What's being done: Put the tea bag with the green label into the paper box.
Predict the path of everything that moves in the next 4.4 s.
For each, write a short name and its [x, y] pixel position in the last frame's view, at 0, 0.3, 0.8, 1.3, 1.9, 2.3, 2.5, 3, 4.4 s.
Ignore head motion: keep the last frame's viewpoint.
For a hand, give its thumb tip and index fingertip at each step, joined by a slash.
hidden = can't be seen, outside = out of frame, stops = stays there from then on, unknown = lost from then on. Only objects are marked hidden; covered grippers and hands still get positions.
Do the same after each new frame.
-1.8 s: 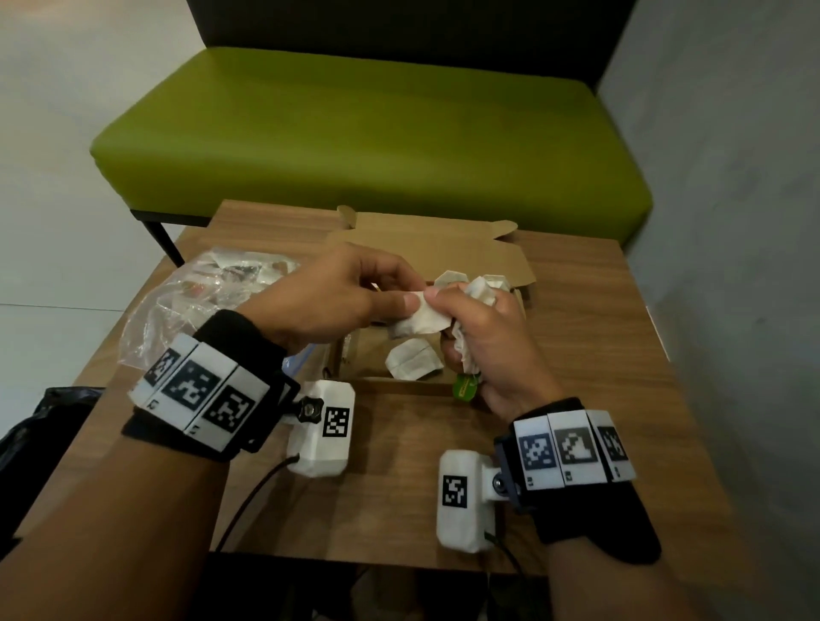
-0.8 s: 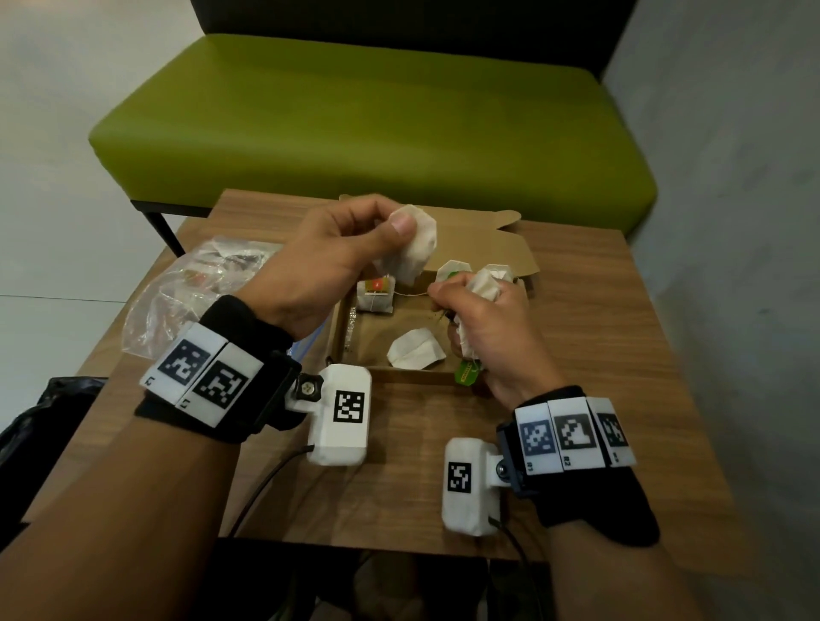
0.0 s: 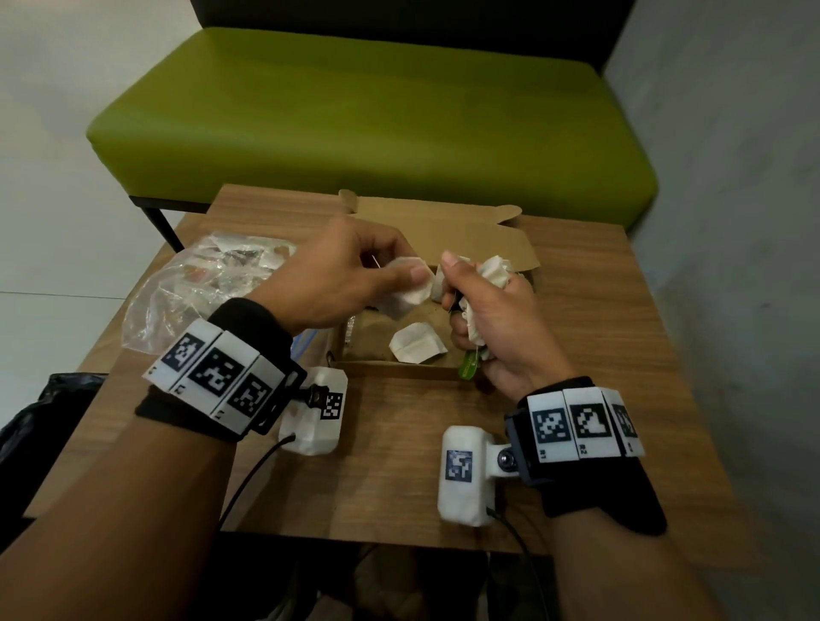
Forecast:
bunch of green-label tea bags: [484, 292] [487, 290] [472, 286] [478, 282] [504, 302] [505, 307] [506, 306] [506, 305] [524, 295]
white tea bag with green label: [405, 287] [428, 303] [410, 297] [415, 269] [451, 273] [462, 280] [462, 281] [456, 288] [456, 288]
white tea bag with green label: [416, 343] [416, 343] [416, 343] [416, 343] [416, 343] [416, 343] [416, 343] [416, 343] [412, 202]
left hand: [431, 266]/[421, 278] [435, 292]/[422, 301] [430, 263]/[407, 272] [417, 241]/[409, 247] [453, 261]/[452, 260] [454, 276]/[453, 281] [450, 273]/[449, 272] [449, 305]/[428, 300] [381, 228]/[425, 189]
right hand: [445, 256]/[440, 282] [452, 252]/[443, 278] [418, 267]/[430, 281] [426, 269]/[440, 265] [455, 296]/[470, 301] [458, 297]/[471, 303] [458, 295]/[471, 302] [460, 294]/[473, 302] [485, 282]/[497, 265]

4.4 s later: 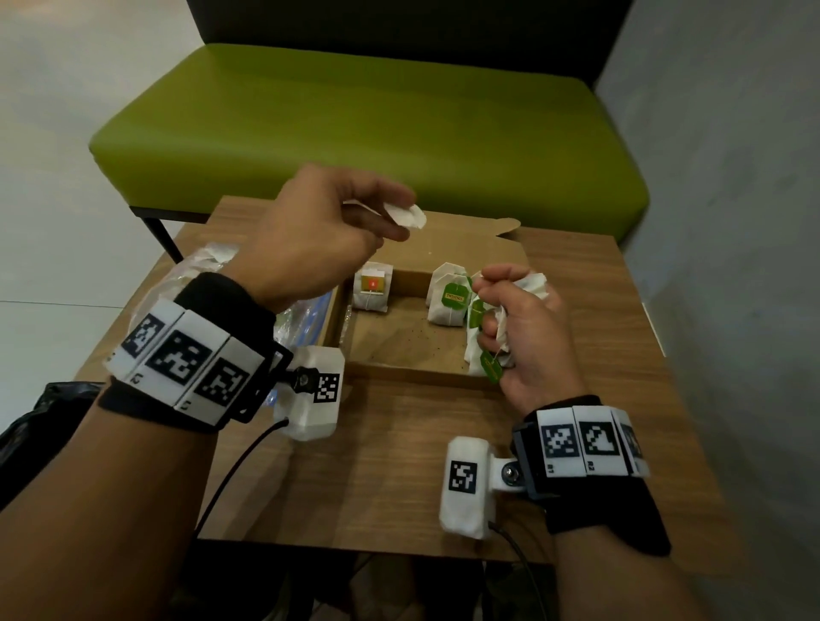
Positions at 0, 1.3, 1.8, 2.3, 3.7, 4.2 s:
bunch of green-label tea bags: [515, 305] [502, 293] [461, 297] [435, 312] [490, 280] [488, 282]
white tea bag with green label: [405, 215] [382, 210] [418, 259] [390, 213] [407, 303] [417, 292]
left hand: [375, 240]/[417, 203] [380, 169]/[383, 185] [429, 218]/[433, 242] [377, 189]/[382, 198] [426, 279]/[409, 281] [426, 262]/[417, 268]
right hand: [477, 292]/[488, 275] [461, 269]/[462, 259] [427, 266]/[418, 288] [384, 293]/[382, 308] [447, 258]/[447, 266] [444, 260]/[441, 268]

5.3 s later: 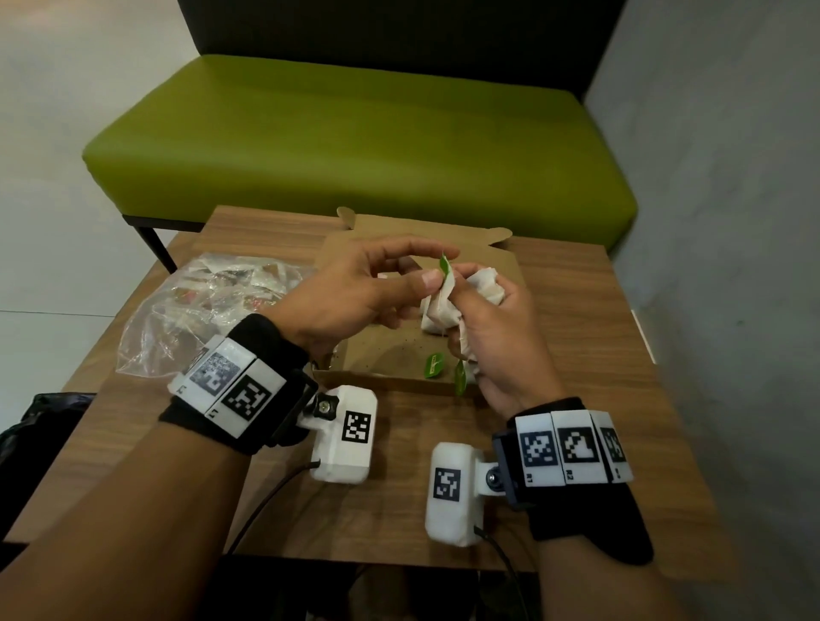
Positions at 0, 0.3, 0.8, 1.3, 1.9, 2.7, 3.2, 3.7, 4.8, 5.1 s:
bunch of green-label tea bags: [480, 294] [487, 299] [513, 310] [518, 319] [493, 321] [470, 336] [468, 337] [492, 312] [502, 327] [523, 319]
white tea bag with green label: [439, 305] [446, 305] [455, 332] [449, 318] [444, 331] stops
white tea bag with green label: hidden hidden hidden hidden hidden [449, 287] [447, 269] [436, 269] [429, 257] [380, 244]
white tea bag with green label: hidden hidden hidden hidden hidden hidden hidden hidden [475, 263] [512, 257]
left hand: [440, 278]/[454, 259] [451, 276]/[440, 269] [455, 314]/[454, 305] [448, 315]/[425, 285] [486, 262]/[479, 257] [448, 284]/[449, 265] [442, 247]/[439, 251] [440, 264]/[440, 232] [434, 224]/[430, 229] [379, 221]/[376, 217]
right hand: [437, 274]/[432, 282] [448, 277]/[447, 286] [492, 246]/[482, 271] [497, 255]/[489, 277] [550, 248]/[447, 280] [465, 251]/[420, 280] [428, 283]/[418, 270] [437, 270]/[436, 277] [482, 264]/[480, 272] [520, 261]/[515, 260]

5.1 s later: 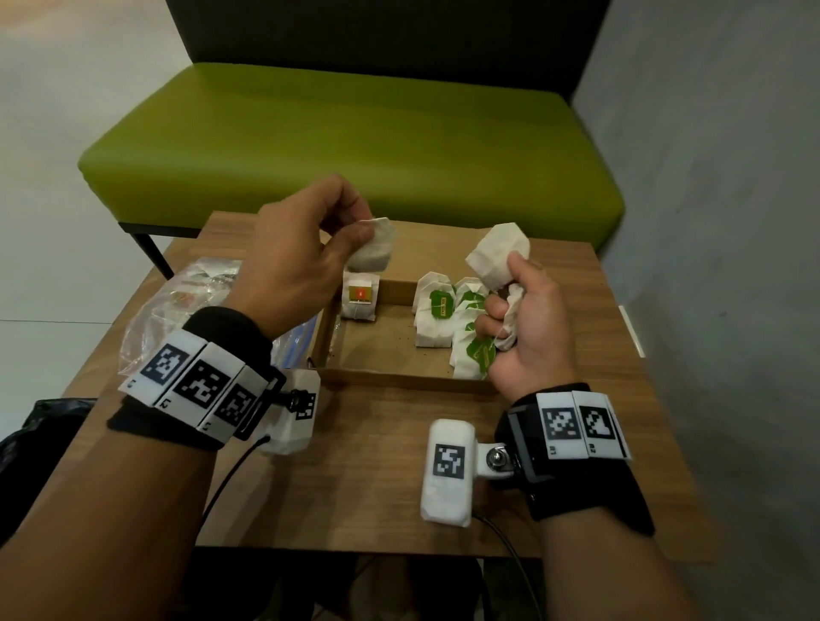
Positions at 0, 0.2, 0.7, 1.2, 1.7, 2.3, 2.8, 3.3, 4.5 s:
bunch of green-label tea bags: [510, 314] [512, 315] [431, 323] [419, 330] [428, 328] [438, 335] [442, 305] [460, 295] [508, 319]
white tea bag with green label: [370, 245] [354, 227] [389, 230] [393, 223] [371, 282] [359, 314] [373, 295] [389, 298] [444, 308]
left hand: [369, 222]/[366, 219] [345, 210]/[345, 204] [396, 198]/[393, 199] [401, 189]/[398, 194] [408, 250]/[398, 268] [393, 288]/[386, 290] [396, 259]/[399, 265] [413, 260]/[420, 256] [425, 296]/[433, 289]
right hand: [506, 258]/[501, 258] [514, 261]/[515, 255] [390, 277]/[382, 267] [382, 291]/[373, 306] [388, 304]/[385, 320] [400, 294]/[395, 318] [394, 278]/[396, 291] [419, 254]/[423, 268] [470, 286]/[465, 309]

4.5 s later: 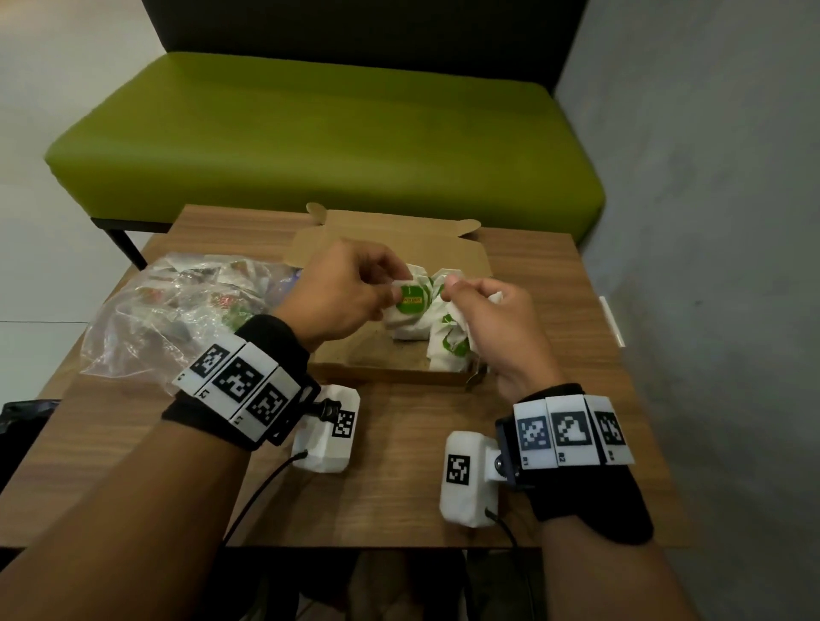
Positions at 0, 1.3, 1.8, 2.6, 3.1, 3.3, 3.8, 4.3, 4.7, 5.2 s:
bunch of green-label tea bags: [484, 310] [478, 326] [490, 335] [476, 321] [463, 329] [467, 318] [461, 297] [437, 317] [434, 325] [442, 318]
white tea bag with green label: [409, 298] [413, 321] [413, 321] hidden hidden hidden hidden hidden hidden hidden
white tea bag with green label: hidden [429, 303] [410, 342] [406, 335] [402, 330] stops
white tea bag with green label: hidden hidden hidden [466, 293] [407, 252] [411, 267] [418, 256] [360, 219] [341, 218] [333, 197]
left hand: [400, 288]/[408, 281] [432, 279]/[435, 280] [415, 319]/[414, 326] [482, 307]/[455, 292] [393, 226]/[396, 246] [397, 232]/[398, 251] [417, 249]/[412, 254] [347, 203]/[347, 195] [327, 210]/[322, 207] [307, 183]/[321, 189]
right hand: [445, 277]/[441, 301] [425, 290]/[434, 288] [488, 265]/[459, 288] [484, 251]/[457, 267] [436, 289]/[434, 277] [447, 260]/[442, 261] [420, 272]/[419, 270] [392, 300]/[397, 321] [386, 315]/[399, 325] [408, 311]/[419, 301]

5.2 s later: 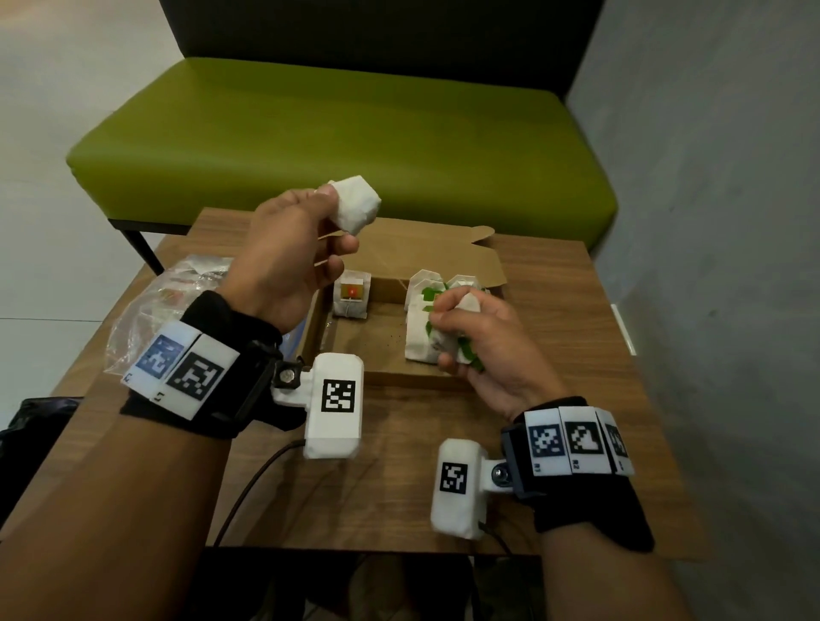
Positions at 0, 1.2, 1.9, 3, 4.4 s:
bunch of green-label tea bags: [459, 324] [469, 331] [488, 291] [434, 323] [460, 292]
white tea bag with green label: [354, 204] [415, 226] [419, 274] [404, 220] [402, 316]
left hand: [329, 189]/[342, 196] [408, 211]/[404, 210] [416, 257]/[415, 258] [396, 187]/[409, 195] [397, 287]/[408, 304]
right hand: [425, 316]/[436, 307] [461, 262]/[458, 290] [437, 248]/[439, 250] [390, 310]/[377, 309] [420, 276]/[415, 268]

